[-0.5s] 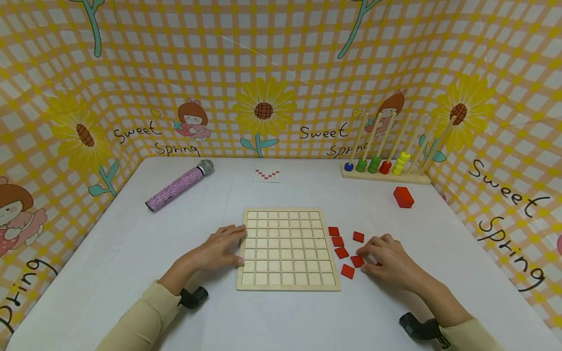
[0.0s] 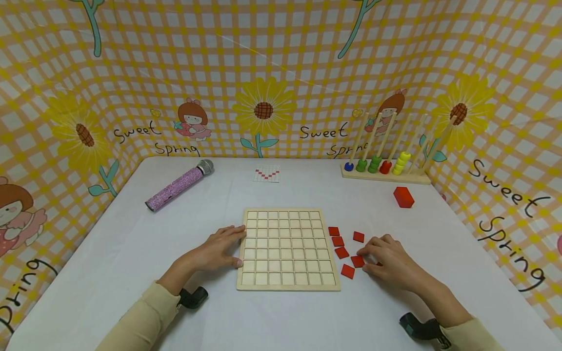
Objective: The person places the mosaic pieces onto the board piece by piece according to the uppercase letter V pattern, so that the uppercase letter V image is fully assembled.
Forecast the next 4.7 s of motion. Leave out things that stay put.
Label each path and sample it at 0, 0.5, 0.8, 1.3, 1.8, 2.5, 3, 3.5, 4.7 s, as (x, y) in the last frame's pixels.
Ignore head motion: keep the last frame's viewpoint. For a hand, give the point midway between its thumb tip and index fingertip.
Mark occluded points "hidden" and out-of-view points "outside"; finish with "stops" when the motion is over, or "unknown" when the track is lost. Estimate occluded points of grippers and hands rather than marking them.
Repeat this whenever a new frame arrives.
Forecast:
red square mosaic tile: (357, 261) (357, 261) (357, 261) (355, 258) (343, 254) (323, 255) (311, 256) (301, 259) (292, 263)
right hand: (373, 260) (374, 260) (374, 260) (372, 258) (360, 255) (340, 255) (328, 256) (318, 258) (309, 261)

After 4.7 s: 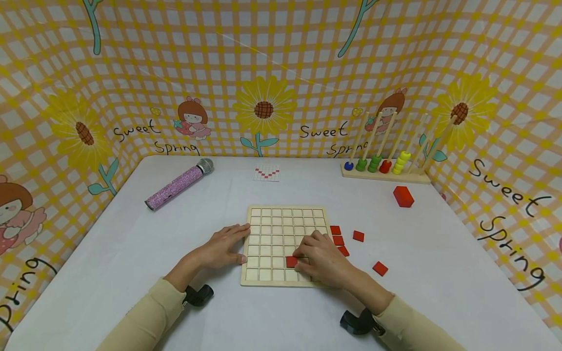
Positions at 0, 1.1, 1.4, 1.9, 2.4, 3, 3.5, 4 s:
right hand: (309, 260) (310, 260) (316, 255) (332, 247) (346, 241) (358, 235) (366, 233) (370, 234)

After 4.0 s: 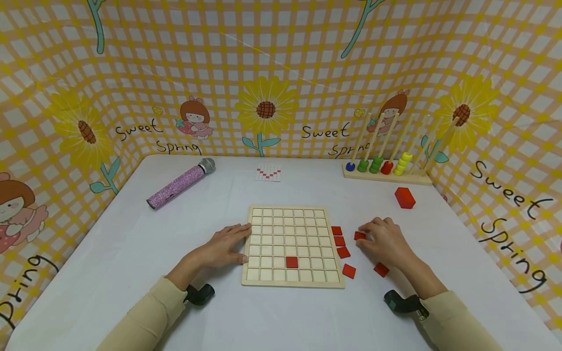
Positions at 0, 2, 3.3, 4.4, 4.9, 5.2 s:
red square mosaic tile: (359, 235) (347, 237) (314, 249) (294, 251) (286, 250) (281, 250)
right hand: (371, 235) (362, 239) (331, 249) (309, 250) (301, 250) (298, 250)

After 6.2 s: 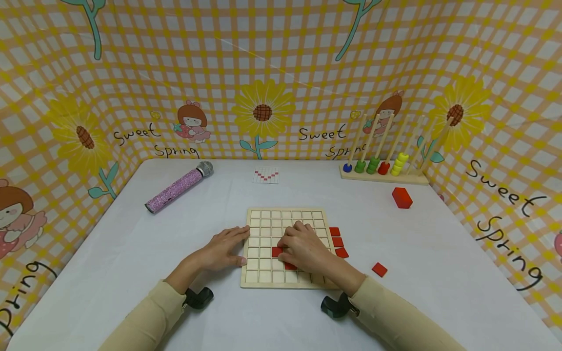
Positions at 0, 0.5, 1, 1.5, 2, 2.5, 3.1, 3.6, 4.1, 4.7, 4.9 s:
right hand: (294, 251) (295, 250) (309, 246) (328, 246) (343, 251) (353, 258) (359, 267) (361, 271) (363, 270) (364, 268) (361, 265)

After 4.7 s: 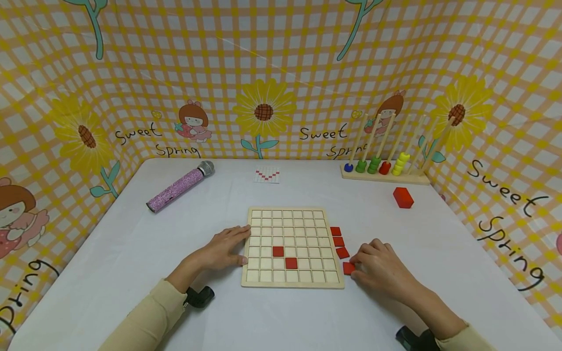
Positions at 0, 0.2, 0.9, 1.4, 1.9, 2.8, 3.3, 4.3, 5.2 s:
red square mosaic tile: (349, 268) (345, 264) (314, 254) (300, 251) (290, 249) (273, 243) (268, 240) stops
right hand: (365, 267) (362, 265) (331, 254) (317, 251) (306, 249) (290, 242) (286, 240) (283, 239) (303, 240)

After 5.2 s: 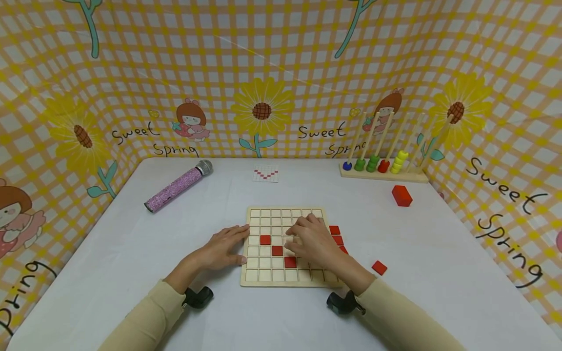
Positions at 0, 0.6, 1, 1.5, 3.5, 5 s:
red square mosaic tile: (379, 267) (379, 267) hidden hidden (380, 265) (342, 251)
right hand: (302, 239) (328, 242) (345, 245) (365, 253) (394, 266) (357, 252)

